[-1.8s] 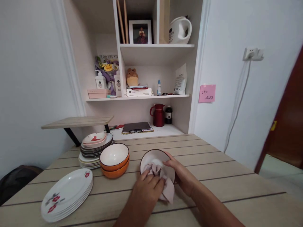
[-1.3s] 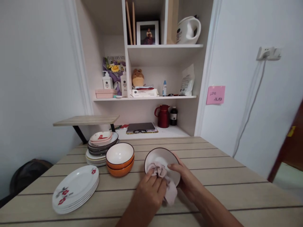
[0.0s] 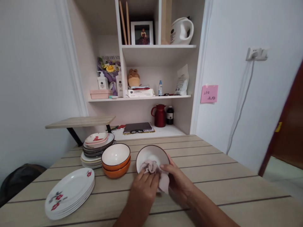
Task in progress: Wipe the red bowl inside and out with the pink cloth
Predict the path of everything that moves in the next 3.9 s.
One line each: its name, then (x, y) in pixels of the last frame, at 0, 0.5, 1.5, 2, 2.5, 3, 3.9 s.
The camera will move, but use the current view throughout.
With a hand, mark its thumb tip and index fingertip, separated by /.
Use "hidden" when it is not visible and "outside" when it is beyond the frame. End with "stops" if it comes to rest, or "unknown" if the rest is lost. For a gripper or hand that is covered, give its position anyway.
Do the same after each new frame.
red bowl with white inside: (153, 164) (155, 167) (161, 167) (155, 165) (154, 168) (160, 169) (154, 164)
pink cloth: (157, 173) (161, 177) (164, 179) (159, 175) (161, 178) (160, 180) (158, 174)
left hand: (155, 181)/(160, 175) (161, 184)/(166, 179) (162, 186)/(166, 182) (158, 184)/(162, 176) (160, 186)/(164, 181) (159, 185)/(164, 182) (155, 183)/(160, 177)
right hand: (159, 166)/(156, 151) (164, 162)/(160, 153) (166, 165)/(160, 153) (160, 169)/(159, 149) (161, 165)/(158, 153) (165, 166)/(161, 150) (160, 165)/(158, 149)

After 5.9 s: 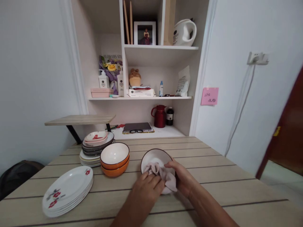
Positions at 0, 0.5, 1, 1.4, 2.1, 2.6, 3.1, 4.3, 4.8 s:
red bowl with white inside: hidden (159, 167) (156, 166) (159, 167) (158, 166) (154, 164) (154, 166) (154, 169) (153, 170)
pink cloth: (162, 175) (157, 175) (162, 177) (152, 169) (159, 175) (156, 170) (159, 175) (153, 173) (154, 178)
left hand: (161, 185)/(165, 182) (155, 180)/(159, 176) (158, 182)/(168, 175) (153, 175)/(156, 171) (156, 187)/(166, 181) (157, 180)/(160, 178) (159, 183)/(163, 182) (148, 184)/(157, 179) (149, 192)/(159, 184)

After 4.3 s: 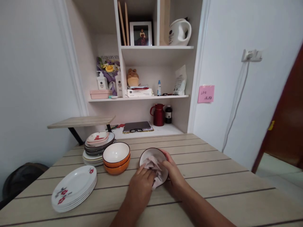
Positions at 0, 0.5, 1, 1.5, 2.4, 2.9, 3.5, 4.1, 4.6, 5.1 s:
red bowl with white inside: (154, 166) (152, 167) (153, 168) (152, 170) (152, 172) (152, 166) (152, 165) (155, 169) (151, 164) (154, 161)
pink cloth: (153, 170) (154, 174) (151, 173) (152, 173) (153, 174) (154, 169) (152, 169) (153, 172) (147, 165) (151, 163)
left hand: (148, 180)/(157, 175) (150, 187)/(159, 180) (151, 174)/(151, 163) (150, 174)/(149, 158) (146, 176)/(155, 170) (157, 183)/(161, 165) (151, 180)/(158, 168) (157, 186)/(164, 180) (158, 178)/(160, 171) (162, 173)/(166, 166)
right hand: (160, 162)/(158, 151) (158, 162)/(156, 153) (157, 162)/(155, 153) (156, 163)/(154, 154) (156, 165)/(153, 156) (159, 161)/(157, 152) (159, 159)/(158, 151) (160, 160)/(157, 153) (158, 163)/(158, 147) (162, 159)/(159, 147)

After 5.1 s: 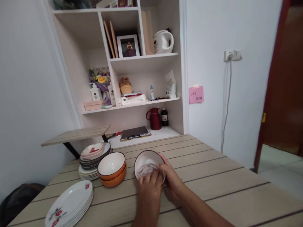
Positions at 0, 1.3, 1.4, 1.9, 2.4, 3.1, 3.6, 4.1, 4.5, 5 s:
red bowl with white inside: (150, 169) (154, 191) (157, 191) (155, 192) (154, 192) (153, 194) (149, 206) (151, 200) stops
pink cloth: (147, 172) (151, 191) (153, 193) (152, 193) (152, 193) (152, 195) (146, 198) (149, 201) (146, 202) (147, 198)
left hand: (159, 181)/(163, 173) (165, 204)/(168, 195) (166, 204)/(170, 198) (167, 208)/(171, 197) (168, 210)/(171, 197) (166, 213)/(169, 197) (151, 222)/(156, 217) (164, 215)/(169, 200) (156, 223)/(165, 209) outside/(164, 213)
right hand: (156, 166)/(154, 154) (162, 187)/(164, 169) (164, 187)/(163, 176) (161, 188)/(163, 177) (161, 188)/(162, 176) (161, 189)/(163, 173) (158, 195)/(154, 177) (161, 197)/(159, 176) (159, 199)/(155, 178) (162, 195)/(161, 173)

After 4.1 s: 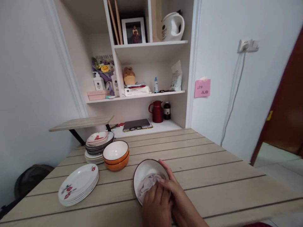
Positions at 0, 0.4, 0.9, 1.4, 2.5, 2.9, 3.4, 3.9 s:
red bowl with white inside: (152, 183) (151, 185) (153, 184) hidden (156, 185) (149, 181) (153, 183) (158, 186)
pink cloth: (150, 184) (147, 184) (148, 181) (153, 186) (154, 186) (152, 183) (153, 184) (157, 188)
left hand: (163, 196)/(168, 184) (156, 202)/(165, 191) (160, 206)/(163, 194) (167, 198)/(170, 185) (162, 206)/(166, 193) (158, 196)/(163, 180) (160, 198)/(166, 183) (168, 206)/(171, 194)

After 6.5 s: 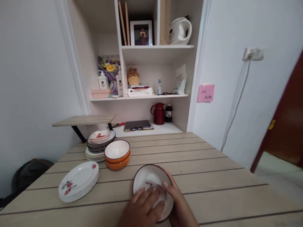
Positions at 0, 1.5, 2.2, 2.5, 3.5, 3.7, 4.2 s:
left hand: (159, 213)/(164, 203) (157, 212)/(162, 201) (168, 204)/(169, 188) (164, 212)/(168, 194) (162, 206)/(169, 190) (161, 206)/(169, 189) (163, 217)/(165, 200)
right hand: (165, 182)/(160, 168) (160, 183)/(159, 169) (163, 184)/(164, 167) (164, 182)/(163, 167) (160, 183)/(165, 163) (160, 184)/(164, 163) (162, 183)/(161, 165)

